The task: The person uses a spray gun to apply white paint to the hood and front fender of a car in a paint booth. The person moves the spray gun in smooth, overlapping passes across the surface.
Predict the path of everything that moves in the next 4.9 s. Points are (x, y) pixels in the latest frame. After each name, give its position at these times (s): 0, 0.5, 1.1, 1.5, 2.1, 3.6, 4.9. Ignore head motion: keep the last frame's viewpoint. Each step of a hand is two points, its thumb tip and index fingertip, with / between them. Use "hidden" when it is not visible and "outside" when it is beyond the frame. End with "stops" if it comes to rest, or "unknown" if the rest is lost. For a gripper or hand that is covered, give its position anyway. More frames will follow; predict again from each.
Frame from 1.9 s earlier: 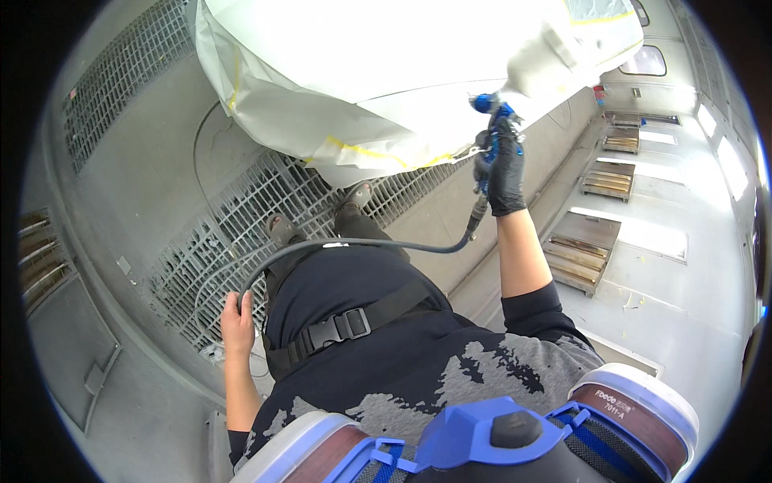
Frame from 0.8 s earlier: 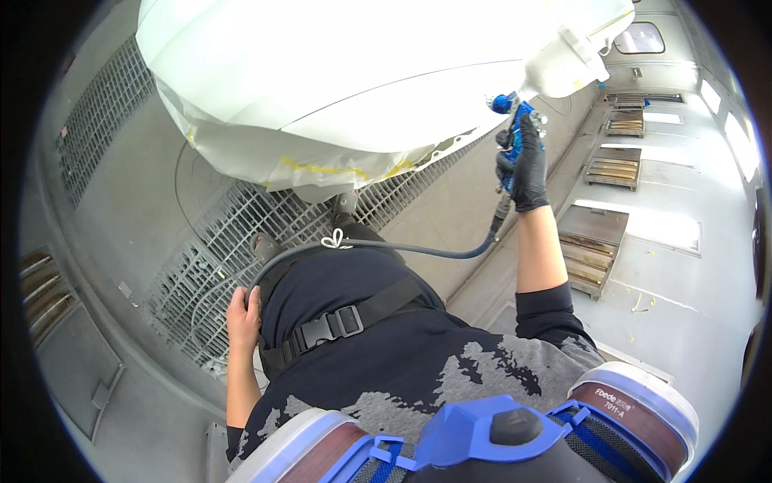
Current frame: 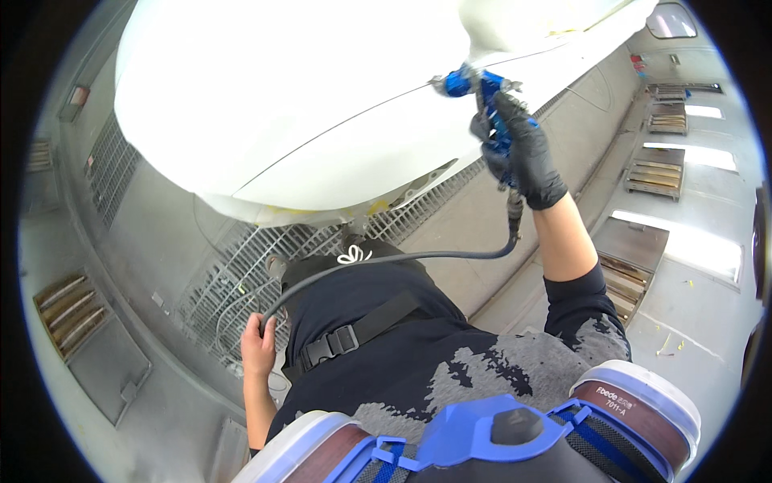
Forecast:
blue spray gun with white paint cup: (485, 85) (624, 67) (581, 122) (606, 126) (347, 216) (380, 298) (439, 274)
dark gray air hose: (386, 257) (449, 202) (433, 252) (382, 254) (261, 327) (246, 333) (344, 335)
left hand: (273, 317)/(266, 328) (309, 294)/(303, 305) (291, 289)/(282, 299) (259, 305)/(254, 315) (200, 319)/(199, 328) (172, 355)/(169, 360) (314, 411)/(321, 425)
right hand: (496, 99)/(488, 112) (628, 70)/(613, 74) (592, 130)/(578, 144) (606, 130)/(589, 141) (347, 235)/(347, 242) (361, 312)/(358, 306) (449, 295)/(422, 290)

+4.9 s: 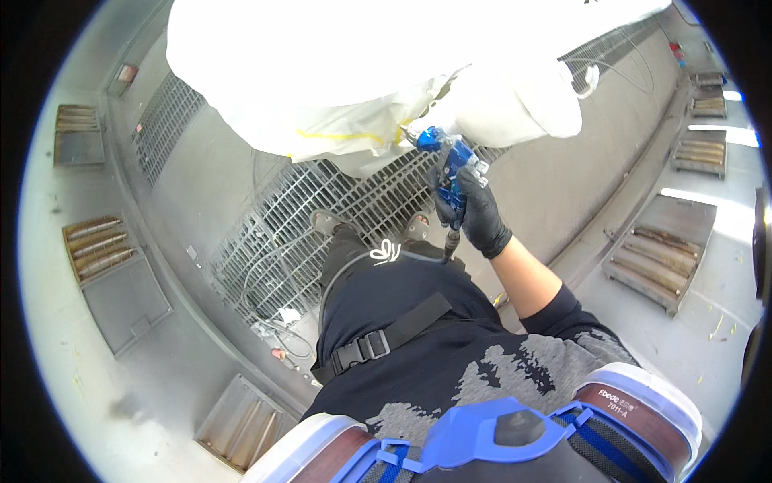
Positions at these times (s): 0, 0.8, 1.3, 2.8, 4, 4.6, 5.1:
blue spray gun with white paint cup: (452, 145) (582, 107) (580, 95) (558, 56) (506, 107) (463, 169) (483, 193)
dark gray air hose: (359, 257) (416, 220) (416, 204) (458, 192) (412, 264) (378, 291) (353, 263)
left hand: (324, 365)/(329, 383) (335, 316)/(338, 327) (336, 284)/(337, 289) (367, 305)/(370, 320) (328, 315)/(331, 332) (297, 337)/(303, 352) (270, 330)/(274, 347)
right hand: (465, 165)/(437, 171) (580, 122)/(563, 133) (582, 109)/(563, 124) (569, 67)/(559, 79) (505, 114)/(498, 132) (464, 180)/(459, 195) (475, 209)/(466, 214)

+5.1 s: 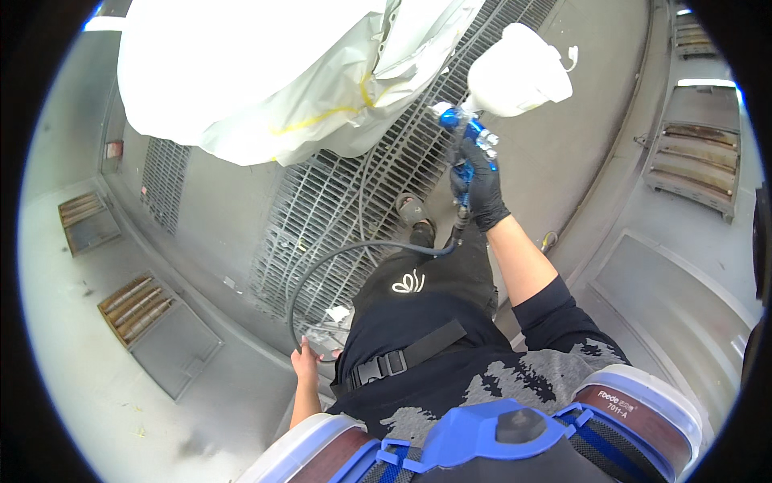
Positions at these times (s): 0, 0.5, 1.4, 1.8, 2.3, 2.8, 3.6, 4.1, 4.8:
blue spray gun with white paint cup: (468, 121) (449, 138) (512, 79) (530, 52) (532, 37) (536, 1) outside hidden hidden
dark gray air hose: (356, 245) (360, 241) (436, 190) (471, 175) (487, 187) (489, 141) (500, 68) (528, 27) (532, 1)
left hand: (303, 336)/(311, 352) (293, 337)/(296, 357) (338, 314)/(338, 336) (378, 319)/(378, 342) (404, 322)/(404, 342) (422, 274)/(426, 298) (432, 197)/(436, 219) (475, 160)/(477, 175) (477, 155)/(488, 170)
right hand: (466, 142)/(458, 151) (451, 152)/(442, 158) (506, 91)/(493, 85) (525, 72)/(524, 52) (536, 57)/(530, 50) (555, 15)/(541, 24) outside unknown

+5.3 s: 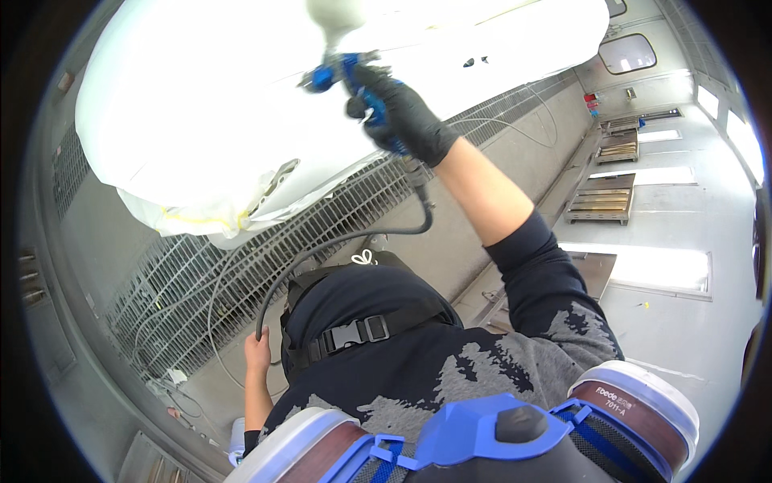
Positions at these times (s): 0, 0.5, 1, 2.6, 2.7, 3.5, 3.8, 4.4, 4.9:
blue spray gun with white paint cup: (345, 68) (535, 34) (537, 75) (527, 119) (532, 118) (478, 166) (443, 179) (441, 178) (452, 179)
dark gray air hose: (344, 238) (434, 201) (462, 195) (449, 196) (449, 193) (387, 266) (382, 292) (376, 289) (366, 281)
left hand: (267, 326)/(265, 343) (297, 287)/(302, 303) (335, 280)/(334, 288) (357, 302)/(353, 319) (358, 301)/(355, 317) (311, 339)/(312, 354) (318, 362)/(320, 375) (339, 384)/(342, 397) (337, 387)/(342, 402)
right hand: (364, 66)/(360, 92) (538, 33)/(530, 50) (545, 81)/(538, 93) (530, 129)/(521, 135) (533, 128)/(524, 134) (482, 179)/(471, 190) (448, 192)/(441, 200) stops

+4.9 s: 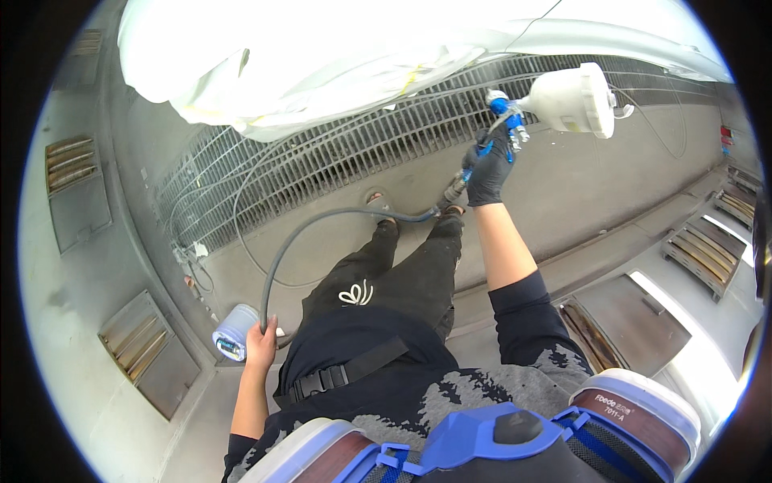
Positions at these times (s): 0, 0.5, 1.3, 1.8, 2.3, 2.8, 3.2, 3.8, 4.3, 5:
blue spray gun with white paint cup: (510, 112) (375, 143) (489, 116) (519, 115) (635, 103) (650, 60) (652, 76) (635, 95) (600, 100) (579, 89)
dark gray air hose: (328, 214) (317, 258) (357, 218) (378, 220) (449, 196) (527, 179) (518, 172) (500, 180) (529, 180) (490, 141)
left hand: (274, 318)/(274, 335) (265, 334)/(262, 347) (270, 312)/(265, 329) (279, 298)/(273, 313) (350, 287)/(341, 298) (418, 270)/(405, 284) (411, 312)/(400, 327) (410, 324)/(396, 338) (467, 282)/(459, 299) (429, 186)/(421, 192)
right hand: (493, 126)/(484, 133) (372, 166)/(371, 164) (485, 131)/(471, 132) (520, 132)/(505, 138) (625, 114)/(607, 123) (651, 72)/(636, 78) (650, 85)/(636, 94) (627, 102)/(615, 114) (611, 122)/(588, 111) (588, 110)/(559, 97)

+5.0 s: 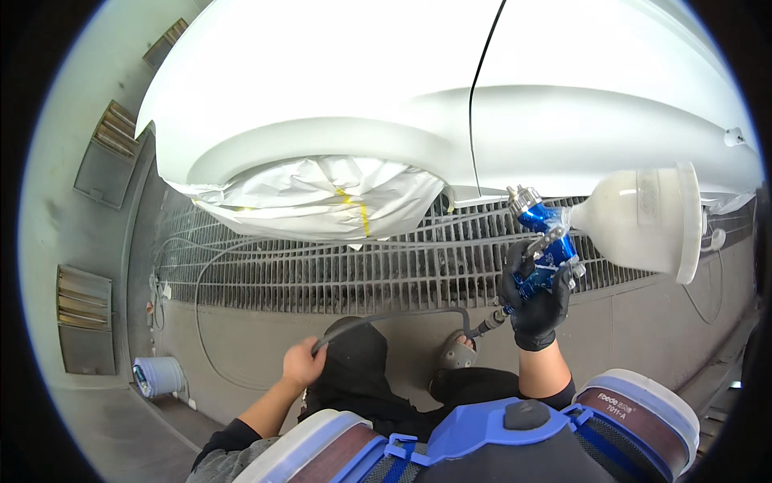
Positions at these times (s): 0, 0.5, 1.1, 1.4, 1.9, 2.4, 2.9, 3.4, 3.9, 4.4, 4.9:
blue spray gun with white paint cup: (557, 229) (499, 280) (508, 278) (515, 259) (457, 277) (519, 267) (333, 240) (422, 245) (499, 287) (537, 269) (532, 257)
dark gray air hose: (392, 314) (405, 325) (389, 330) (394, 329) (385, 330) (403, 330) (314, 306) (348, 318) (405, 333) (415, 327) (416, 326)
left hand: (327, 348)/(317, 351) (359, 324)/(349, 325) (339, 319)/(329, 316) (338, 319)/(328, 317) (345, 318)/(336, 315) (348, 319)/(338, 321) (284, 323)/(279, 329) (304, 333)/(298, 341) (354, 312)/(344, 312) (355, 311)/(348, 310) (354, 311)/(350, 308)
right hand: (569, 272)/(519, 250) (515, 310)/(478, 299) (505, 299)/(479, 301) (483, 291)/(490, 274) (463, 299)/(436, 301) (512, 291)/(498, 283) (334, 278)/(331, 269) (422, 271)/(415, 268) (506, 314)/(482, 309) (529, 284)/(519, 285) (529, 267)/(518, 272)

